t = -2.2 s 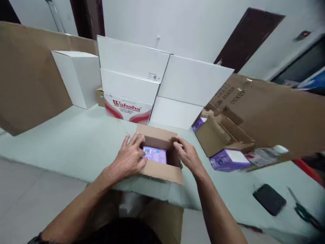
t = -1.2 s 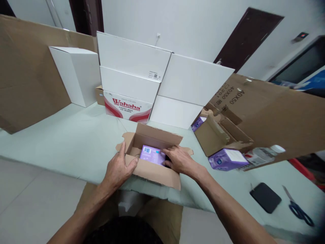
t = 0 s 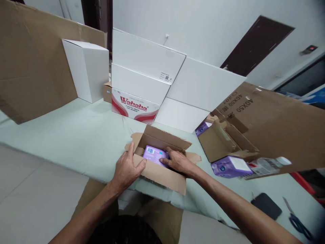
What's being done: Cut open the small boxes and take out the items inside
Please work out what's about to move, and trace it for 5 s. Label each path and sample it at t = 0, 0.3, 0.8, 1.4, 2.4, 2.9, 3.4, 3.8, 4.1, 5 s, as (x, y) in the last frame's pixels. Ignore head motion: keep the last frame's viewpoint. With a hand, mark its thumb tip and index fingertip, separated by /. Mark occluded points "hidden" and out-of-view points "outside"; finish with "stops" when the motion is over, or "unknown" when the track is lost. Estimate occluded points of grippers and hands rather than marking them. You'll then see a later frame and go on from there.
small brown cardboard box: (160, 159) (160, 159) (162, 156) (160, 158) (158, 138) stops
purple tissue pack: (156, 156) (151, 152) (152, 150) (157, 149) (182, 180) (190, 172) (191, 163) (193, 161) (195, 164) (135, 147)
left hand: (142, 159)/(132, 142) (142, 158)/(133, 142) (143, 159)/(133, 142) (143, 158)/(132, 141) (144, 151)/(149, 143) (148, 151)/(154, 140) (155, 158)/(159, 138) (157, 155)/(160, 138) (158, 160)/(160, 140) (121, 145)/(116, 127)
right hand: (161, 158)/(163, 153) (157, 152)/(159, 148) (153, 155)/(159, 145) (168, 144)/(163, 147) (194, 182)/(212, 179) (184, 188)/(214, 168) (181, 180)/(205, 163) (184, 178)/(204, 160) (183, 181)/(210, 164) (179, 189)/(178, 165)

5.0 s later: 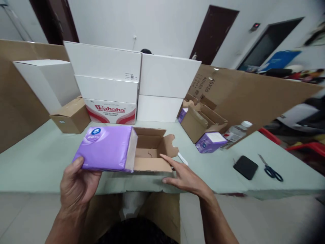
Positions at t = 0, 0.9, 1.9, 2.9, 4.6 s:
small brown cardboard box: (150, 150) (277, 167) (221, 146) (199, 120) (199, 120)
purple tissue pack: (106, 148) (124, 153) (142, 158) (196, 175) (205, 138)
left hand: (86, 150)/(82, 135) (110, 153)/(108, 140) (128, 157)/(130, 148) (164, 183)/(161, 167) (141, 168)/(141, 165)
right hand: (163, 175)/(160, 154) (295, 206)/(293, 201) (228, 159)/(228, 156) (203, 179)/(194, 163) unknown

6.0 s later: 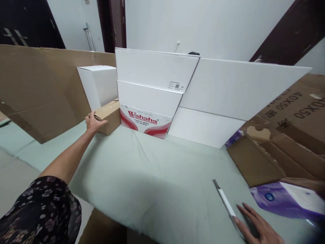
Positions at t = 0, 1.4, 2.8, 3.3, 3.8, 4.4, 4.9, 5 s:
small brown cardboard box: (108, 117) (187, 220) (173, 212) (184, 225) (187, 226) (179, 209) (184, 229) (182, 230)
white utility knife: (227, 205) (242, 205) hidden (226, 216) outside stops
left hand: (108, 122)/(96, 112) (152, 181)/(153, 158) (145, 181)/(154, 163) (145, 181)/(152, 163) (146, 178)/(148, 159) (150, 185)/(146, 164) (141, 193)/(145, 196) (144, 201)/(147, 195)
right hand: (235, 217)/(234, 208) (247, 218)/(239, 211) unknown

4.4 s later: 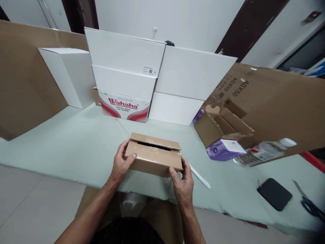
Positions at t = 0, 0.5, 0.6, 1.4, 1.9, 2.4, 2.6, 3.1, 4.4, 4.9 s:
small brown cardboard box: (153, 155) (154, 160) (154, 162) (153, 160) (154, 162) (157, 159) (158, 159) (157, 157) (153, 161) (154, 159)
purple tissue pack: hidden (155, 157) (155, 157) (155, 157) (155, 157) (155, 157) (155, 157) (155, 157) (151, 155) (149, 154)
left hand: (135, 153)/(130, 140) (127, 157)/(131, 160) (130, 163)/(133, 159) (130, 164)/(134, 159) (130, 165)/(134, 160) (131, 160)/(141, 157) (140, 158)/(147, 159) (139, 147)/(135, 152) (138, 161)/(135, 153) (138, 163)/(135, 154)
right hand: (172, 167)/(179, 156) (176, 174)/(176, 176) (180, 174)/(176, 177) (167, 157)/(169, 148) (194, 161)/(188, 154) (184, 163)/(184, 155) (179, 166)/(183, 155) (178, 168)/(183, 154) (161, 153)/(163, 154) (158, 150)/(158, 145)

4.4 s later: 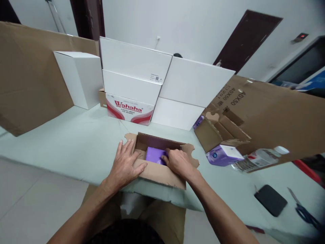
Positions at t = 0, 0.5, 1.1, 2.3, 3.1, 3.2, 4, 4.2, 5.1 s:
small brown cardboard box: (158, 161) (160, 160) (159, 158) (162, 158) (171, 164) stops
purple tissue pack: (156, 156) (154, 155) (151, 153) (156, 151) (176, 151) (180, 152) (210, 136) (202, 134) (151, 136)
left hand: (144, 161)/(140, 154) (144, 163)/(141, 154) (143, 162)/(143, 156) (130, 164)/(142, 158) (154, 159)/(148, 131) (159, 157)/(150, 132) (169, 148)/(167, 127) (166, 146)/(164, 128) (129, 136)/(131, 135)
right hand: (164, 155)/(166, 156) (162, 152)/(162, 148) (153, 153)/(159, 149) (166, 148)/(164, 148) (195, 145)/(183, 145) (203, 143)/(183, 139) (208, 152)/(203, 141) (204, 153)/(203, 140) (204, 174)/(211, 163)

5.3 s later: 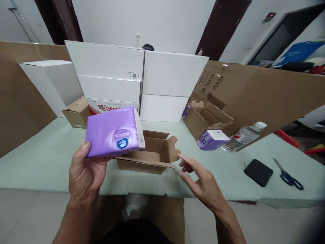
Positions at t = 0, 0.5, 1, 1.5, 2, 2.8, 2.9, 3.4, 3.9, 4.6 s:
small brown cardboard box: (147, 153) (157, 154) (289, 185) (249, 164) (222, 142) (211, 126) stops
purple tissue pack: (114, 132) (103, 139) (138, 150) (144, 155) (147, 156) (159, 166) (161, 168) (194, 180) (220, 150) (220, 147)
left hand: (90, 138)/(96, 135) (74, 145)/(79, 130) (122, 152)/(122, 148) (131, 155)/(129, 152) (135, 155)/(133, 153) (148, 160)/(143, 161) (150, 161)/(144, 162) (169, 181)/(167, 172) (157, 180)/(154, 176) (145, 175)/(144, 174)
right hand: (181, 170)/(177, 154) (178, 166)/(172, 164) (299, 220)/(297, 221) (257, 184)/(255, 185) (229, 155)/(227, 155) (197, 152)/(198, 146) (191, 164)/(183, 155) (206, 184)/(194, 165) (225, 155)/(227, 154) (204, 157)/(205, 154)

